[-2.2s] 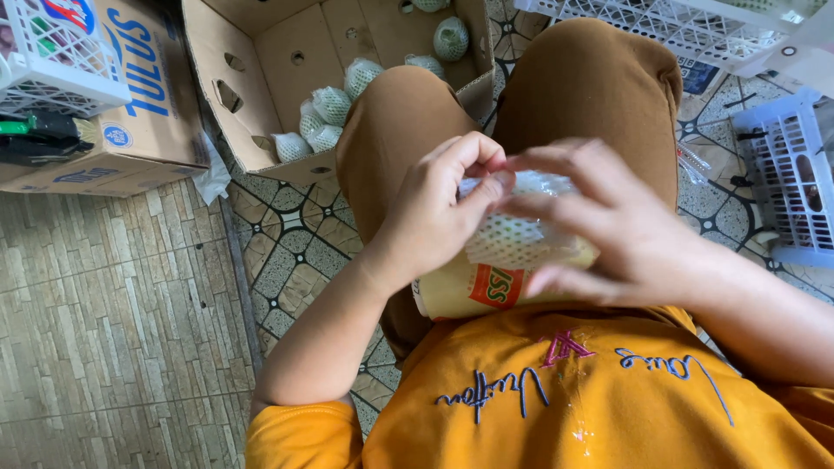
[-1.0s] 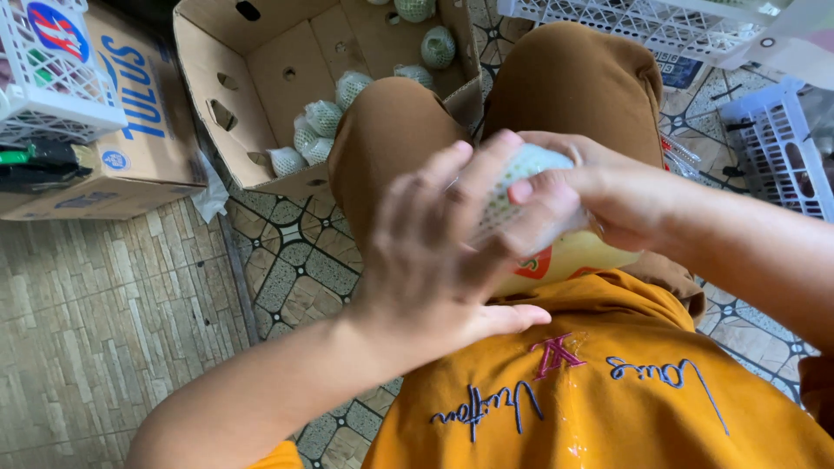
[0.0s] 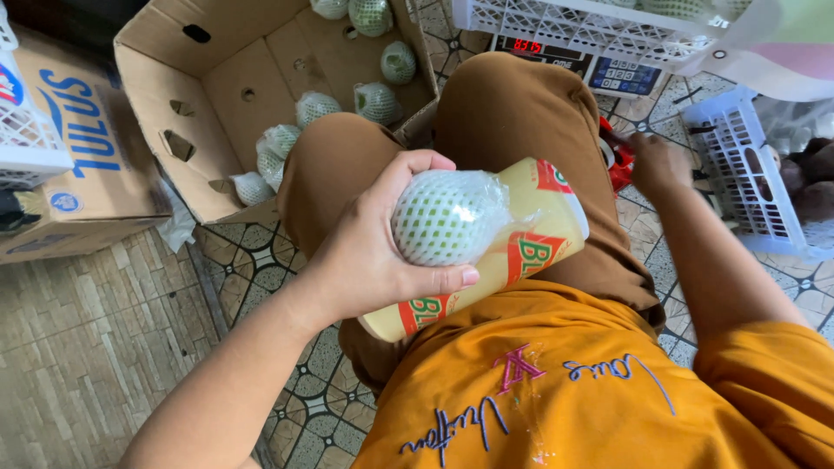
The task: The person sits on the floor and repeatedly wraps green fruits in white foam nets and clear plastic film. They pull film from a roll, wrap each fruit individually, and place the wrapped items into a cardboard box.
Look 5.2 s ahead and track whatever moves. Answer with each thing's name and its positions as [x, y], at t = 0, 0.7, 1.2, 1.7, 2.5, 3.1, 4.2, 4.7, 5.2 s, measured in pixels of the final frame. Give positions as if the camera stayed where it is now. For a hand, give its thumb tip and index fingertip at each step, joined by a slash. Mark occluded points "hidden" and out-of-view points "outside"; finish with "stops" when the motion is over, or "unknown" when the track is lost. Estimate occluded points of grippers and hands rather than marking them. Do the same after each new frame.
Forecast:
green fruit in white foam net: [446, 219] [438, 222] [428, 245] [324, 297] [311, 33] [290, 151] [306, 150] stops
red and clear utility knife: [618, 141] [569, 302] [469, 371] [650, 224] outside [601, 139] hidden hidden hidden
left hand: [474, 282]/[448, 178] [475, 295]/[427, 178] [475, 319]/[413, 191] [332, 422]/[335, 205] [259, 39]/[314, 20] [318, 164]/[288, 147] [233, 58]/[194, 47] [455, 37]/outside [424, 25]/outside
right hand: [636, 163]/[629, 146] [614, 301]/[530, 279] [506, 379]/[442, 361] [698, 260]/[671, 203] [623, 48]/outside [610, 152]/[615, 138] outside [435, 13]/outside [457, 57]/outside

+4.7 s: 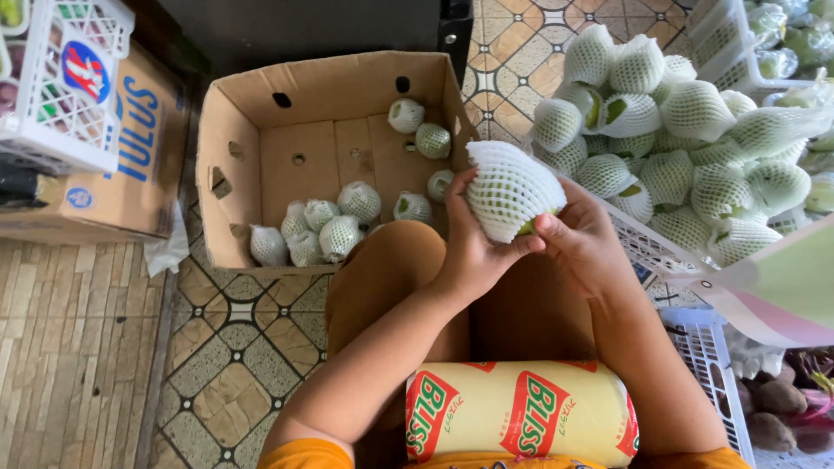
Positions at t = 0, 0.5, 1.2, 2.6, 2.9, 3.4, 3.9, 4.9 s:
green fruit in white foam net: [512, 191] [520, 184] [506, 190] [506, 203] [508, 207] [521, 219] [592, 246] [638, 329]
yellow Bliss plastic film roll: [521, 413] [521, 413] [521, 413] [521, 413] [521, 413] [521, 413] [520, 428] [499, 461]
left hand: [540, 236]/[468, 168] [525, 224]/[491, 163] [524, 221]/[468, 167] [475, 180]/[493, 191] [470, 177]/[499, 198] [481, 185]/[538, 225] outside/[544, 389] [526, 440]/[525, 423]
right hand: [530, 214]/[532, 170] [531, 244]/[567, 171] [543, 209]/[556, 200] [540, 233]/[549, 167] [563, 200]/[578, 177] [541, 291]/[540, 187] [609, 276]/[619, 203] [669, 374]/[682, 289]

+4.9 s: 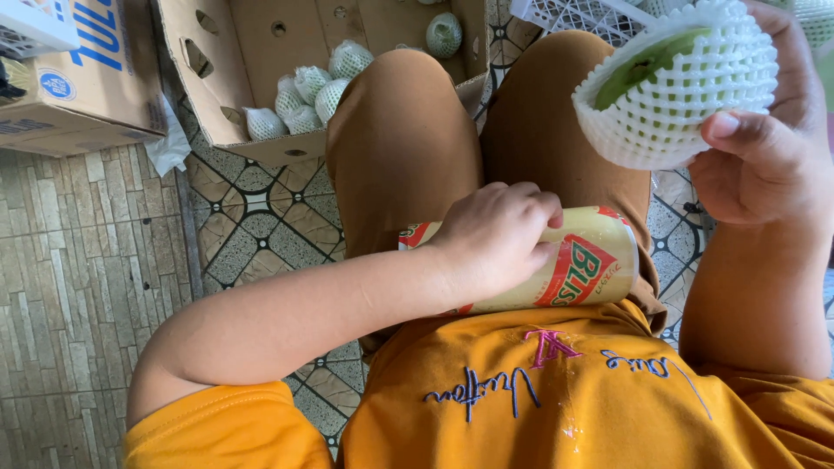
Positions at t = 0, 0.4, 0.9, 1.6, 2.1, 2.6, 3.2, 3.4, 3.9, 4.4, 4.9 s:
green fruit in white foam net: [678, 86] [660, 91] [637, 106] [563, 188] [549, 208] [527, 239] [523, 230] [525, 218] [533, 224] [529, 218] [536, 228]
left hand: [548, 247]/[547, 232] [541, 237]/[545, 235] [569, 270]/[568, 253] [536, 304]/[534, 301] [575, 313]/[564, 325] [576, 329]/[568, 343] [555, 233]/[522, 220] [536, 201]/[521, 189] [528, 202]/[526, 196] [541, 190]/[523, 187] [542, 197]/[532, 197]
right hand: [712, 121]/[737, 23] [691, 128]/[713, 25] [668, 142]/[680, 45] [594, 219]/[558, 129] [559, 254]/[528, 154] [533, 298]/[500, 209] [567, 245]/[505, 173] [552, 267]/[584, 167] [598, 244]/[607, 243] [533, 252]/[563, 239] [642, 171]/[629, 185]

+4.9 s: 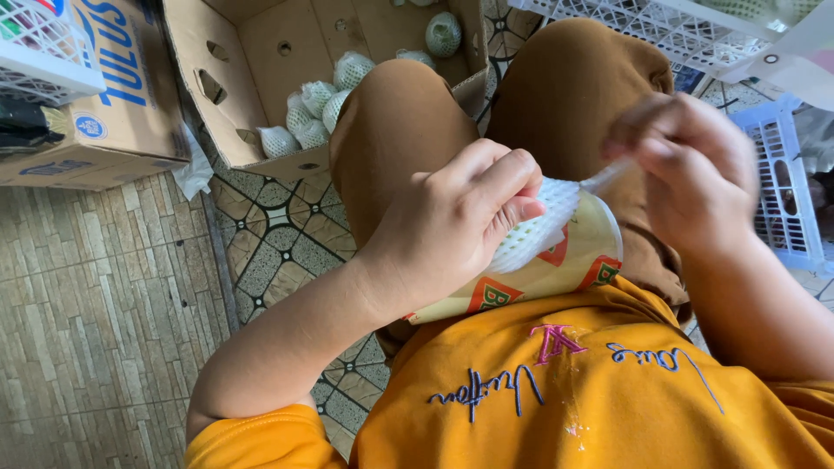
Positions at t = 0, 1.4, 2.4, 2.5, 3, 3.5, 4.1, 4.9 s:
green fruit in white foam net: [528, 224] [495, 247] [493, 264] [488, 262] [497, 248] [471, 202] [467, 176] [521, 187]
red and clear utility knife: hidden hidden hidden hidden hidden [658, 132] [754, 138] [716, 241]
left hand: [531, 193]/[520, 194] [502, 168]/[499, 187] [443, 221]/[507, 257] [435, 206]/[505, 269] [498, 298]/[516, 207] [483, 265]/[476, 166] [488, 226]/[468, 148] [526, 256]/[520, 138]
right hand: [636, 157]/[626, 171] [490, 314]/[463, 243] [519, 311]/[465, 198] [522, 341]/[452, 205] [509, 257]/[457, 210] [649, 145]/[654, 119] [705, 161]/[719, 162] [721, 270]/[700, 210]

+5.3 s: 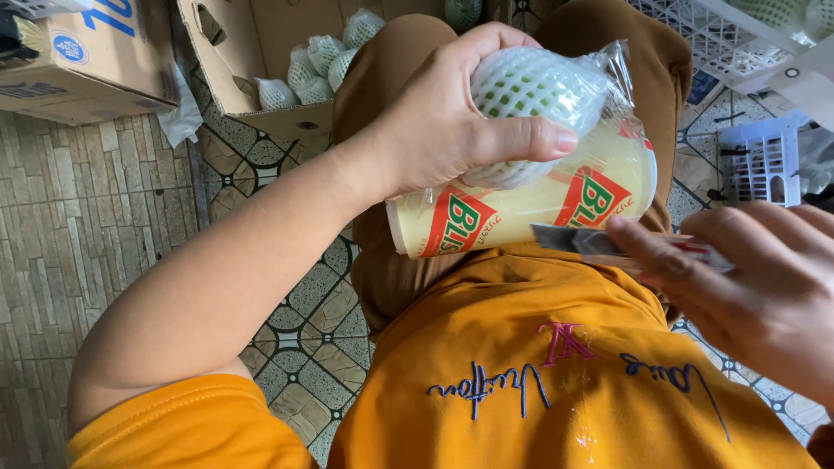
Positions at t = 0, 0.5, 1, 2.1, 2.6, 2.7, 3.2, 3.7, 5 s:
green fruit in white foam net: [537, 111] [555, 107] [563, 110] outside [345, 22] [364, 32] [356, 20] [394, 16] [394, 16]
red and clear utility knife: [632, 248] [729, 210] [651, 240] outside [647, 134] [657, 119] [648, 117] hidden hidden
left hand: [567, 147]/[545, 77] [587, 167]/[569, 63] [603, 163]/[565, 81] outside [359, 38]/[321, 17] [382, 56]/[347, 21] [374, 53]/[351, 4] outside [538, 7]/outside
right hand: [651, 265]/[620, 219] [750, 214]/[741, 184] [667, 219]/[632, 225] [714, 18]/[727, 3] [652, 134]/[653, 135] [669, 108]/[680, 98] outside outside outside

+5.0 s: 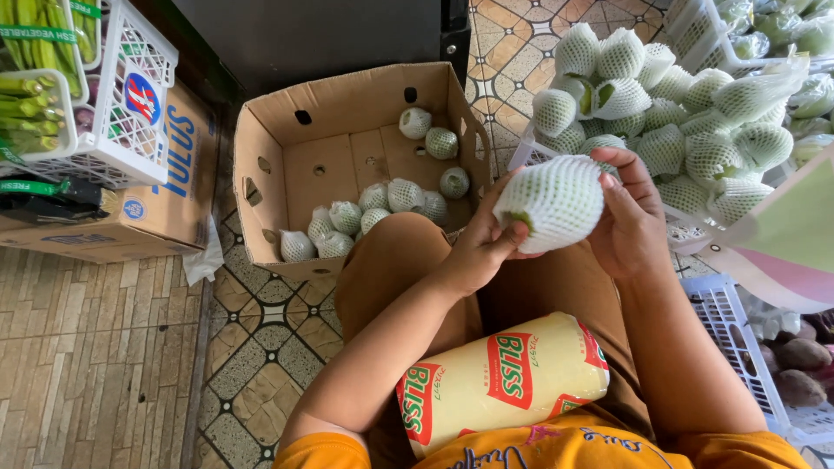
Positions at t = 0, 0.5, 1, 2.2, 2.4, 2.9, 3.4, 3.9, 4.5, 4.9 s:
green fruit in white foam net: [550, 203] [541, 201] [553, 211] [583, 253] [625, 251] [659, 273] [635, 263] [633, 271] [623, 277] [620, 281]
yellow Bliss plastic film roll: [502, 380] [502, 380] [502, 380] [502, 380] [527, 382] [523, 396] [530, 396] stops
left hand: [524, 218]/[518, 167] [486, 200]/[510, 181] [508, 202]/[522, 194] [565, 389]/[540, 303] [537, 468]/[535, 334] [512, 424]/[506, 367] [457, 445]/[448, 400] [454, 430]/[439, 407] [468, 447]/[455, 409] [476, 461]/[479, 412]
right hand: [601, 185]/[598, 152] [584, 198]/[610, 165] [603, 181]/[631, 176] [608, 314]/[592, 212] [649, 270]/[634, 195] [697, 316]/[673, 230] [670, 301]/[630, 242] [663, 309]/[630, 236] [656, 312]/[645, 227] [654, 319]/[649, 237]

